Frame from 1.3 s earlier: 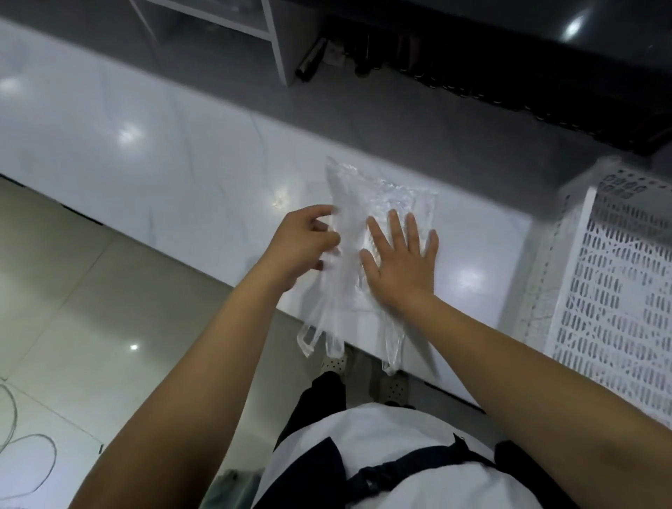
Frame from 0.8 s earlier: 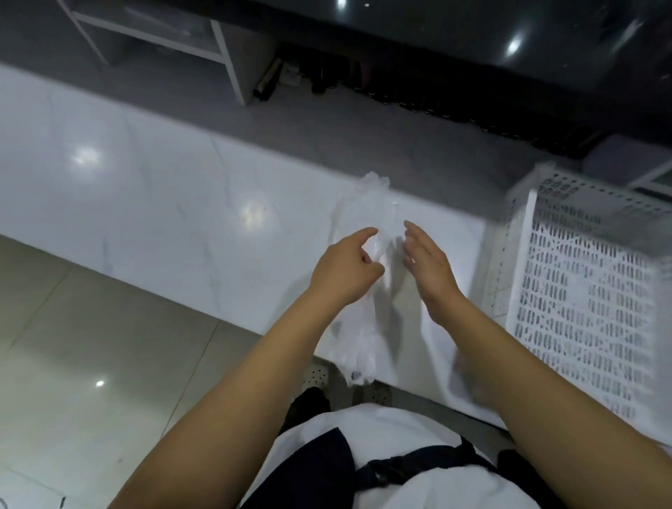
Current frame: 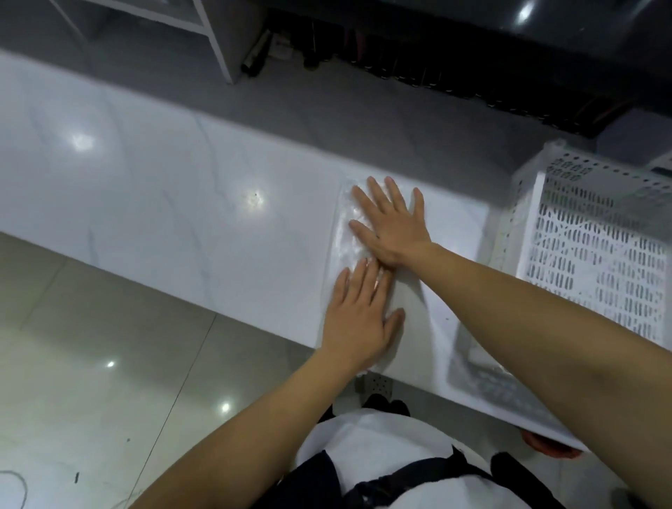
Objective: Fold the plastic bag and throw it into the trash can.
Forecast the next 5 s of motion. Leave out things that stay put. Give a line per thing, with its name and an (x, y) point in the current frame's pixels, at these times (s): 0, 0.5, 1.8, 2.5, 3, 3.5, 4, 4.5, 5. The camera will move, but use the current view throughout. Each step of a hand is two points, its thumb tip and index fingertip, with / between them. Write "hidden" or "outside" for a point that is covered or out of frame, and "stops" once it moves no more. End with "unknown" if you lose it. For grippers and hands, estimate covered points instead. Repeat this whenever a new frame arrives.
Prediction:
clear plastic bag: (359, 268) (361, 269) (358, 272) (364, 273) (379, 278) (383, 280) (380, 284) stops
left hand: (400, 305)/(386, 265) (379, 285)/(377, 270) (400, 349)/(382, 299) (348, 246)/(328, 215) (379, 248)/(377, 213) (376, 261)/(391, 237) (415, 235)/(408, 197) (421, 223)/(411, 183) (420, 223)/(411, 183)
right hand: (353, 221)/(358, 187) (353, 211)/(352, 186) (342, 171)/(340, 152) (372, 274)/(385, 237) (374, 276)/(382, 241) (390, 291)/(399, 255) (371, 339)/(379, 296) (361, 297)/(391, 266) (334, 360)/(357, 311)

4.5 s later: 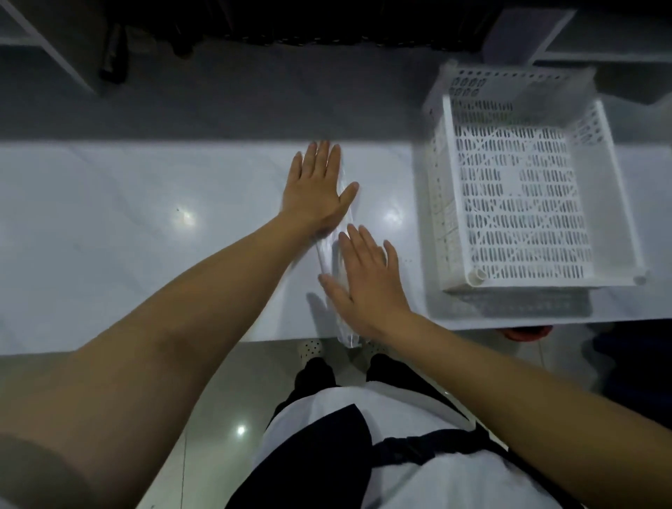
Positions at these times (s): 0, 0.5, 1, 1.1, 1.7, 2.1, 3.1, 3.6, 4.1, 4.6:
clear plastic bag: (334, 252) (339, 254) (332, 245) (331, 241) (330, 230) (442, 223) outside outside outside outside
left hand: (355, 181)/(331, 145) (354, 182)/(332, 146) (320, 172)/(297, 145) (320, 172)/(296, 147) (324, 179)/(322, 175) (472, 164)/(473, 142) outside outside outside outside
right hand: (324, 272)/(342, 232) (322, 341)/(327, 287) (310, 268)/(330, 223) (303, 272)/(326, 229) (307, 312)/(322, 262) (423, 273)/(419, 230) outside outside outside outside

